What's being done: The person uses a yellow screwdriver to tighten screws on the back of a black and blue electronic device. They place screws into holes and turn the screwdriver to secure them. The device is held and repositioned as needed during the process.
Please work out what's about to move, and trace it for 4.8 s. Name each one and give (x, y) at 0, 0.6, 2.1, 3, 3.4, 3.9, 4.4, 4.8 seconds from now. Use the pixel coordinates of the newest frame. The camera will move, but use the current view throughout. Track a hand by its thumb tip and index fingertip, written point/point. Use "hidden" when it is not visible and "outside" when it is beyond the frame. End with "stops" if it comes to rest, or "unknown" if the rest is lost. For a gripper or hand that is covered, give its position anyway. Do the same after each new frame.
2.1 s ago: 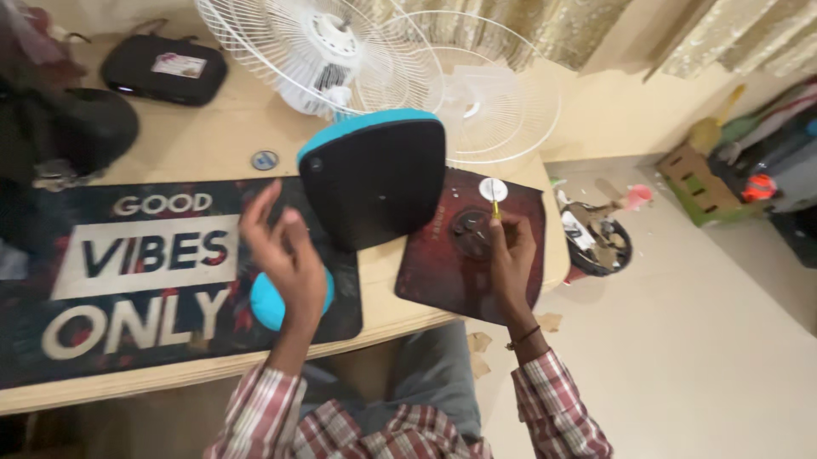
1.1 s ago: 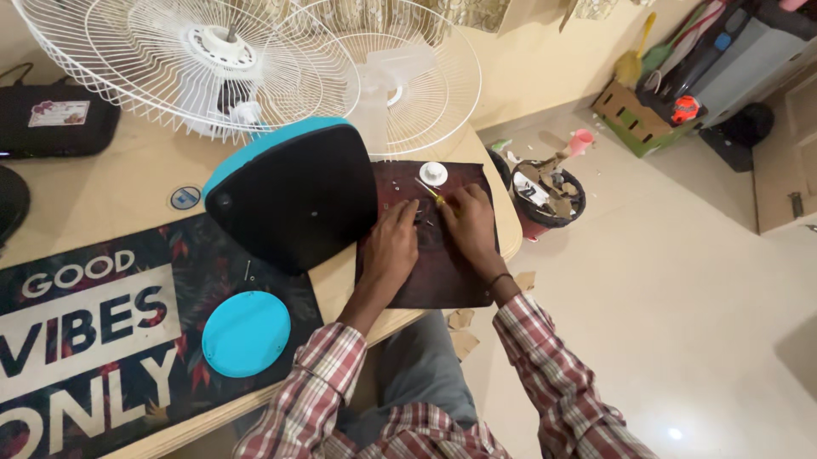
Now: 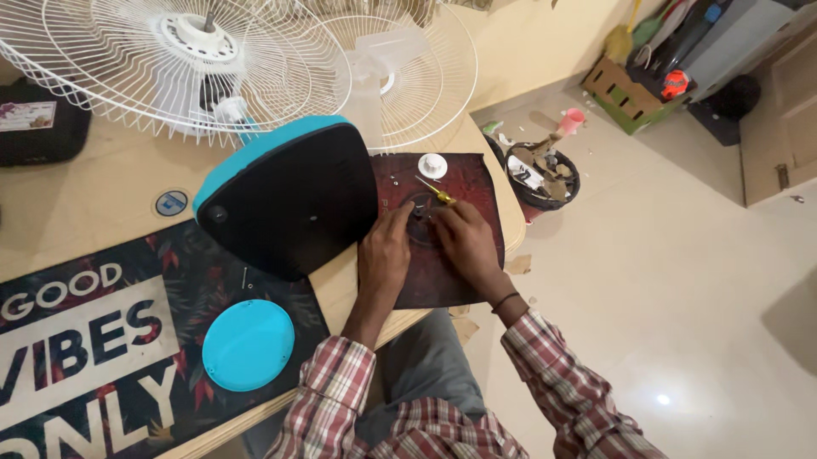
small black rubber foot with screw: hidden (419, 213) (423, 214) (401, 218) (401, 218) (404, 216) (420, 222) (424, 235)
left hand: (402, 228)/(408, 203) (393, 230)/(399, 207) (390, 216)/(397, 209) (389, 222)/(392, 217) (391, 222)/(395, 215) (394, 223)/(402, 214) (408, 229)/(416, 221) (413, 237)/(416, 228)
right hand: (435, 222)/(436, 211) (452, 213)/(456, 208) (436, 219)/(437, 214) (407, 226)/(409, 222) (405, 226)/(418, 208) (406, 218)/(407, 216) (428, 222)/(423, 218) (430, 236)/(425, 231)

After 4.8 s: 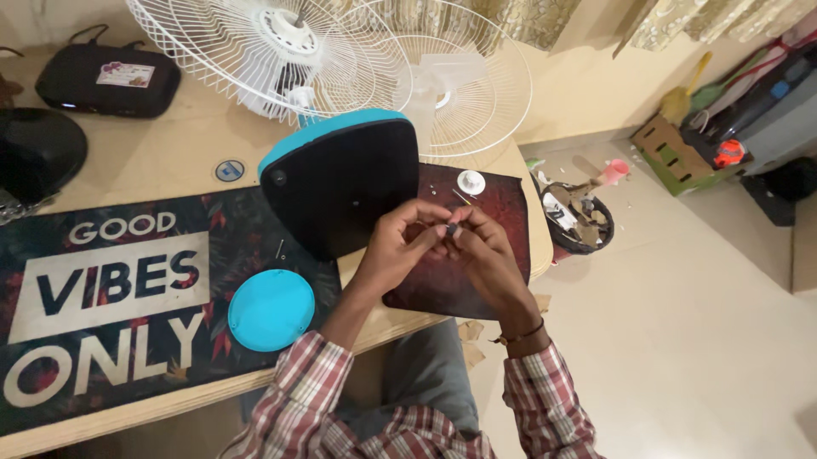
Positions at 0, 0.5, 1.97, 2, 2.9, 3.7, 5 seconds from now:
small black rubber foot with screw: (451, 229) (422, 243) (421, 240) (421, 239) (443, 168) (403, 150) (384, 137)
left hand: (440, 229)/(445, 221) (411, 240)/(411, 235) (412, 228)/(410, 227) (412, 229)/(410, 228) (400, 159)/(391, 92) (389, 148)/(383, 113) (375, 148)/(364, 111)
right hand: (456, 230)/(453, 225) (438, 242)/(440, 215) (426, 237)/(427, 221) (425, 237)/(427, 222) (446, 169)/(446, 161) (406, 149)/(410, 142) (393, 140)/(386, 116)

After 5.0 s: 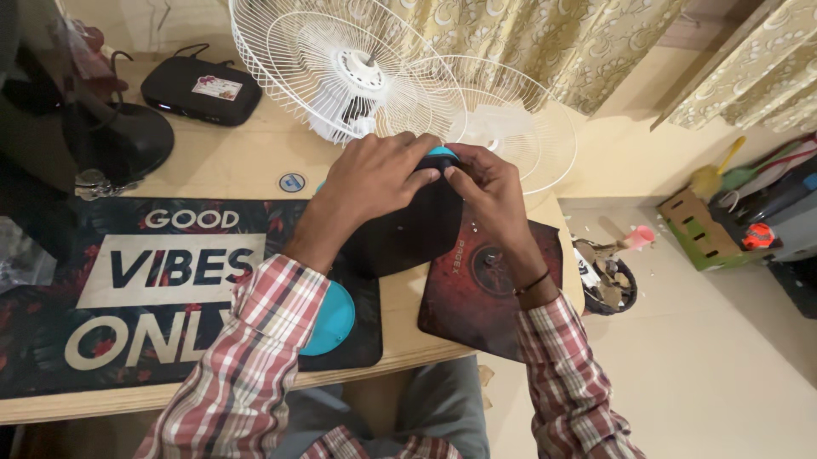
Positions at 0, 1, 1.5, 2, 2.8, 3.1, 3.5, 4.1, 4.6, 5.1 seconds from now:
yellow screwdriver: (534, 264) (534, 264) (534, 264) (513, 250) (513, 218) (483, 214) (470, 201) (472, 200) (468, 192) (463, 209)
right hand: (450, 171)/(446, 150) (456, 173)/(459, 150) (434, 170)/(449, 159) (520, 237)/(531, 233) (511, 230)/(516, 223) (477, 223)/(484, 203) (467, 217)/(471, 193) (468, 214)/(470, 189) (467, 200)/(466, 199) (477, 211)/(470, 210)

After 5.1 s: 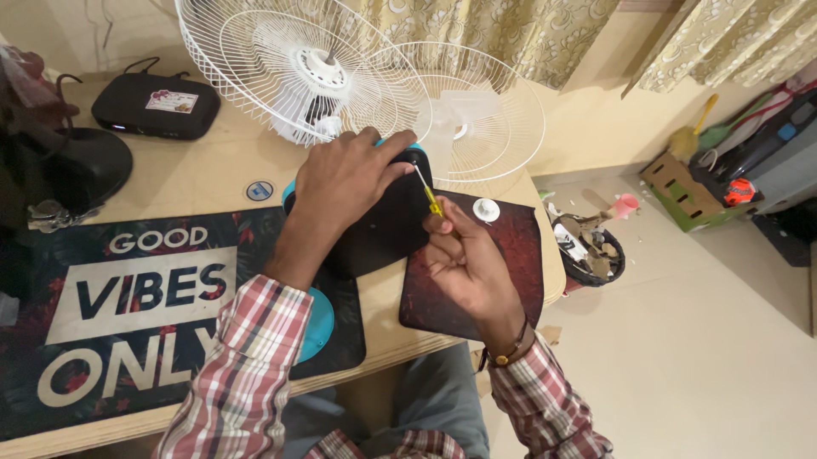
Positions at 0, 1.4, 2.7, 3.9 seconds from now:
right hand: (451, 204)/(444, 204) (448, 210)/(452, 186) (450, 215)/(455, 191) (450, 196)/(435, 198)

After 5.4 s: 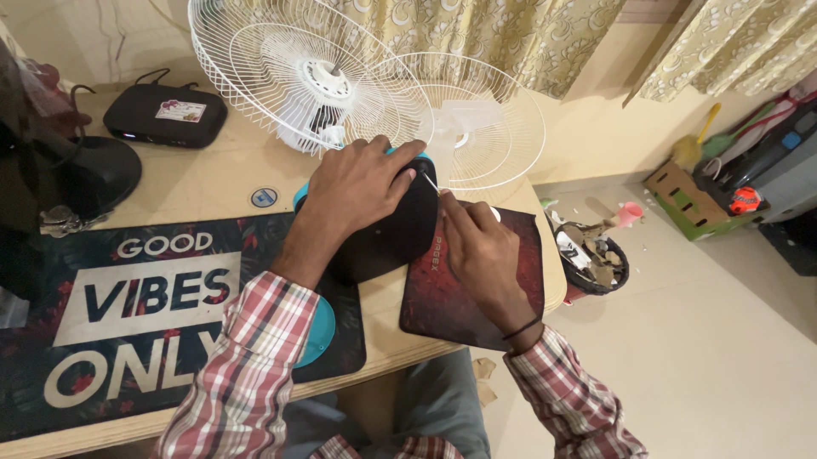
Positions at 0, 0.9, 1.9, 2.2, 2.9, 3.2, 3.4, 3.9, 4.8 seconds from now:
right hand: (445, 214)/(443, 191) (451, 205)/(432, 203) (445, 217)/(444, 189) (445, 217)/(442, 188) (453, 220)/(439, 191) (450, 218)/(441, 188) (449, 216)/(439, 184) (447, 209)/(446, 182) (443, 220)/(445, 206)

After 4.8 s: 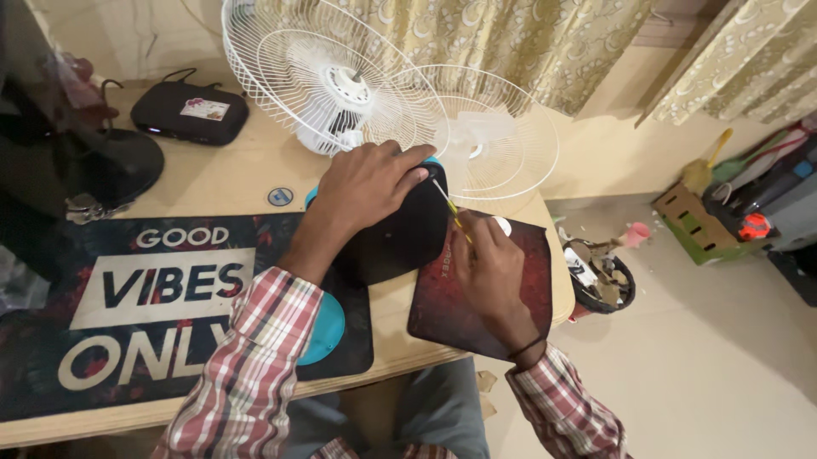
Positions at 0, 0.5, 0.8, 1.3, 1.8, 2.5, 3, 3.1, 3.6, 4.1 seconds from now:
yellow screwdriver: (454, 212) (448, 200) (447, 200) (451, 201) (450, 198) (457, 218) (483, 218) (476, 216) (460, 205) (468, 212)
left hand: (425, 173)/(428, 149) (396, 193)/(402, 144) (393, 197)/(412, 146) (397, 196)/(414, 145) (398, 194)/(410, 141) (409, 189)/(411, 145) (414, 185)/(412, 153) stops
right hand: (458, 228)/(461, 215) (454, 222)/(455, 202) (458, 230)/(454, 203) (454, 219)/(457, 202) (452, 200)/(457, 202) (468, 213)/(457, 216) (483, 230)/(483, 203) (483, 231)/(480, 202) (470, 231)/(462, 199) (476, 233)/(457, 201)

